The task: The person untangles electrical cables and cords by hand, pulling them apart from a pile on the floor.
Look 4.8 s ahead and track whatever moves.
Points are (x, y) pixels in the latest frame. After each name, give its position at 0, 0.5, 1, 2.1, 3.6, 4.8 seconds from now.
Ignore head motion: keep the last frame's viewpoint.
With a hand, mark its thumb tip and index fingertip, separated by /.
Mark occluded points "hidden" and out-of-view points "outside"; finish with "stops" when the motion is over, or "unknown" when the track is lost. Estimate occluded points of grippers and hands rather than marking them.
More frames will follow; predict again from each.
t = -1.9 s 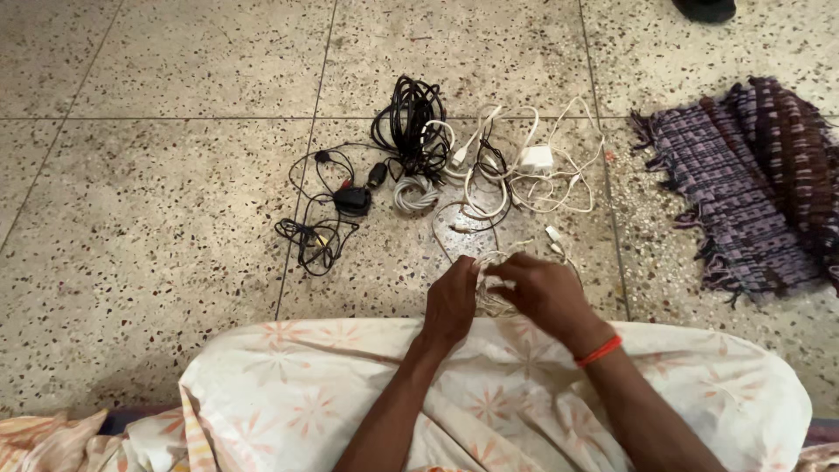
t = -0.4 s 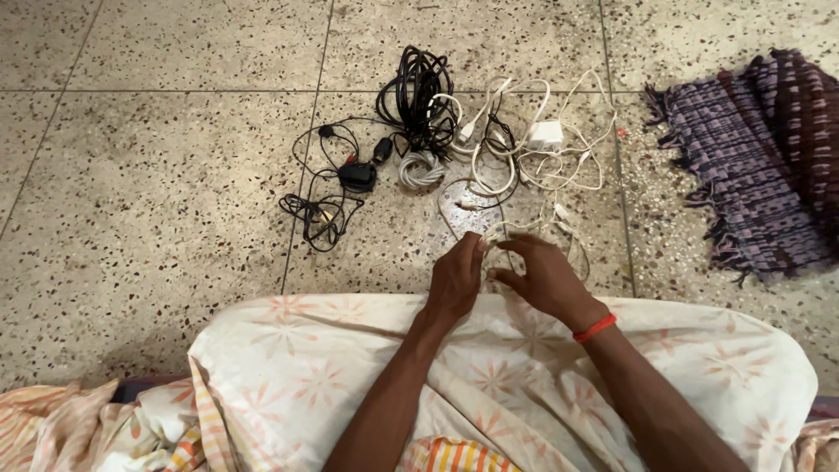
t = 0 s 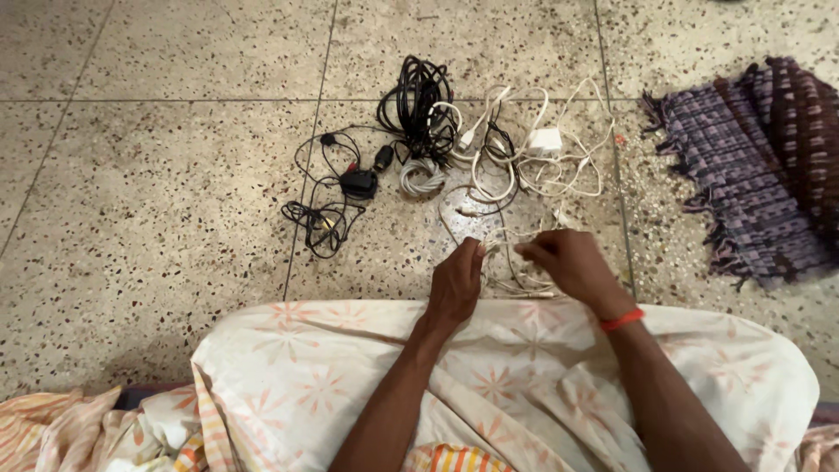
white charger with tangled cream cable: (498, 256) (493, 253) (496, 252) (489, 249) (487, 250) (478, 250)
left hand: (481, 246)/(478, 254) (481, 246)/(477, 251) (484, 252)/(480, 259) (474, 246)/(473, 254) (459, 252)/(466, 229) (462, 242)/(464, 230)
right hand: (520, 248)/(531, 257) (759, 192)/(728, 195) (514, 246)/(500, 229) (492, 267)/(486, 245) (511, 237)/(507, 249) (494, 280)/(480, 256)

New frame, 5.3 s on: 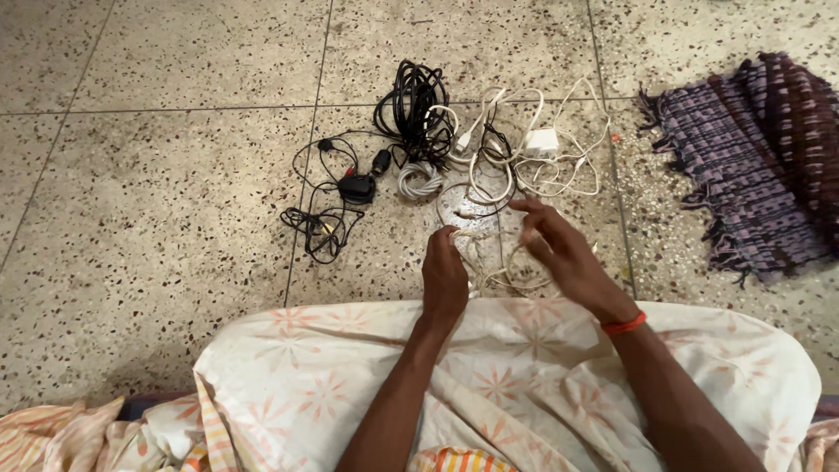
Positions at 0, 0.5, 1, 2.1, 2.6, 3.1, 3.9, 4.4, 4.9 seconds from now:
left hand: (452, 241)/(453, 228) (460, 246)/(463, 230) (444, 243)/(446, 227) (442, 240)/(445, 227) (442, 239)/(446, 227) (446, 239)/(449, 227) (448, 241)/(451, 230) (439, 243)/(444, 235) (433, 246)/(434, 234)
right hand: (523, 232)/(522, 234) (497, 296)/(496, 256) (487, 312)/(498, 299) (478, 316)/(481, 300) (597, 213)/(569, 212) (671, 162)/(640, 181) (480, 261)/(488, 227) (489, 246)/(487, 249) (475, 254)/(476, 260)

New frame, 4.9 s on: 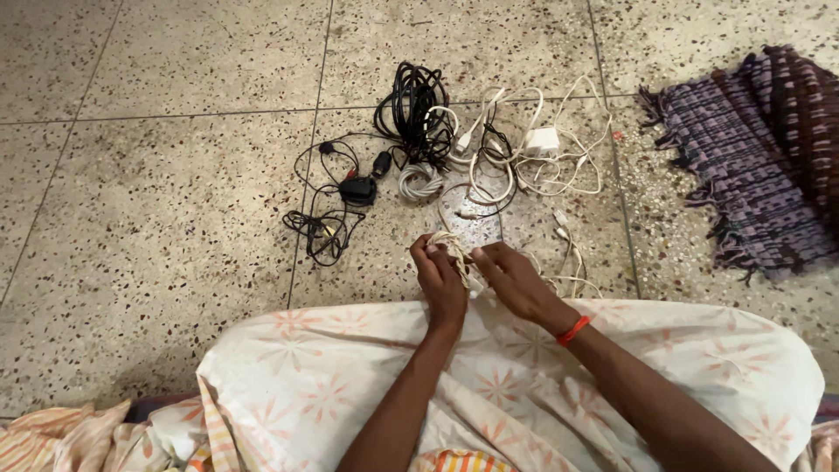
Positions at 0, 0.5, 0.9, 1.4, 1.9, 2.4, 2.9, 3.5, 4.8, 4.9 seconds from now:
white charger with tangled cream cable: (459, 254) (455, 247) (474, 248) (481, 257) (481, 254) (483, 250) (480, 250) (473, 253) (479, 264) (480, 264)
left hand: (434, 248)/(435, 236) (428, 244)/(434, 234) (451, 238)/(458, 222) (466, 248)/(475, 265) (459, 241)/(469, 260) (472, 247)/(479, 232) (466, 249)/(471, 232) (460, 243)/(456, 247) (470, 253)/(471, 250) (467, 253)/(471, 246)
right hand: (475, 255)/(477, 261) (476, 261)/(468, 250) (496, 247)/(486, 231) (500, 239)/(494, 224) (490, 246)/(487, 237) (496, 245)/(495, 222) (487, 255)/(486, 227) (483, 254)/(484, 243) (490, 245)/(492, 228) (485, 248)/(487, 226)

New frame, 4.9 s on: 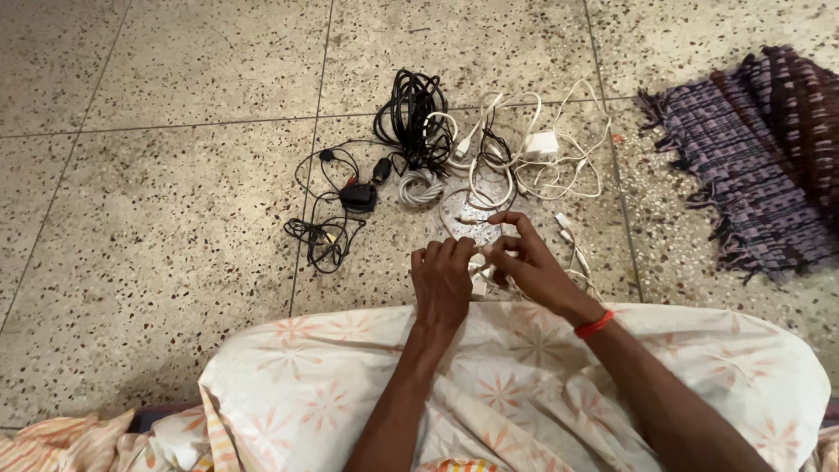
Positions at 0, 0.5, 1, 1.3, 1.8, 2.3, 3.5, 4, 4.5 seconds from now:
left hand: (467, 255)/(470, 248) (469, 256)/(473, 251) (455, 249)/(459, 245) (458, 245)/(458, 248) (449, 239)/(448, 246) (449, 240)/(448, 243) (462, 240)/(468, 242) (461, 244)/(469, 247) (469, 247)/(472, 252)
right hand: (484, 250)/(486, 228) (494, 286)/(519, 285) (497, 251)/(505, 238) (502, 239)/(500, 231) (505, 245)/(519, 197) (507, 249)/(509, 248) (498, 262)/(492, 253) (555, 215)/(543, 229) (492, 275)/(497, 258)

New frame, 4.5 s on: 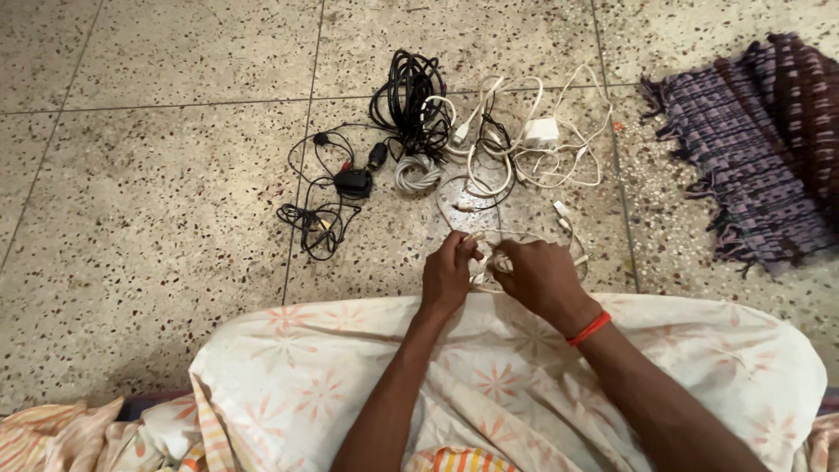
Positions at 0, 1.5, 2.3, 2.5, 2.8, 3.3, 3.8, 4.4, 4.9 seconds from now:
left hand: (470, 239)/(472, 245) (464, 235)/(463, 240) (468, 239)/(462, 233) (474, 244)/(472, 238) (475, 245)/(473, 238) (465, 237)/(472, 223) (470, 246)/(474, 229) (459, 254)/(466, 240) (480, 242)/(478, 238)
right hand: (493, 269)/(497, 252) (483, 273)/(482, 254) (575, 215)/(592, 210) (534, 228)/(531, 201) (498, 242)/(488, 229) (494, 262)/(488, 242) (490, 256)/(486, 228) (492, 252)/(493, 242) (489, 248)/(498, 243)

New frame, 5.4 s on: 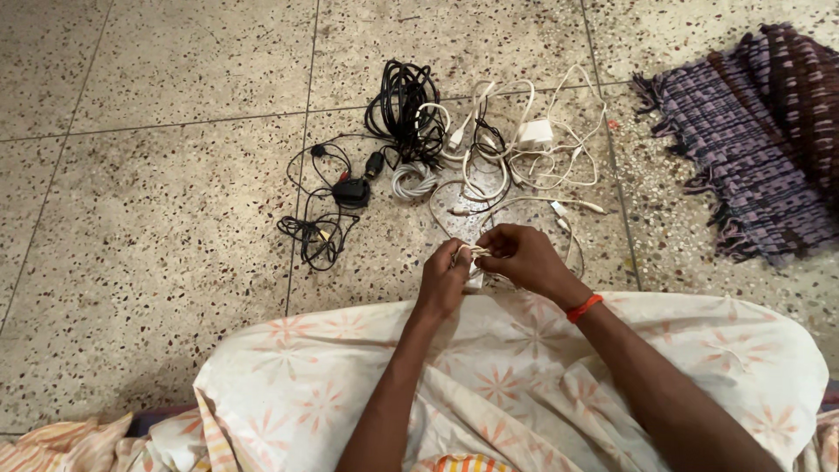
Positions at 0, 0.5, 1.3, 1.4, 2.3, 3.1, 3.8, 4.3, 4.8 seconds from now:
left hand: (468, 247)/(469, 260) (468, 248)/(478, 258) (459, 244)/(468, 264) (459, 241)/(464, 261) (465, 248)/(467, 238) (455, 243)/(458, 242) (463, 246)/(462, 245) (458, 240)/(454, 240) (468, 244)/(465, 243)
right hand: (481, 263)/(482, 248) (479, 263)/(477, 252) (475, 255)/(482, 246) (474, 254)/(479, 245) (500, 256)/(496, 254) (487, 261)/(486, 251) (482, 281)/(488, 262) (470, 285)/(479, 286) (487, 272)/(497, 273)

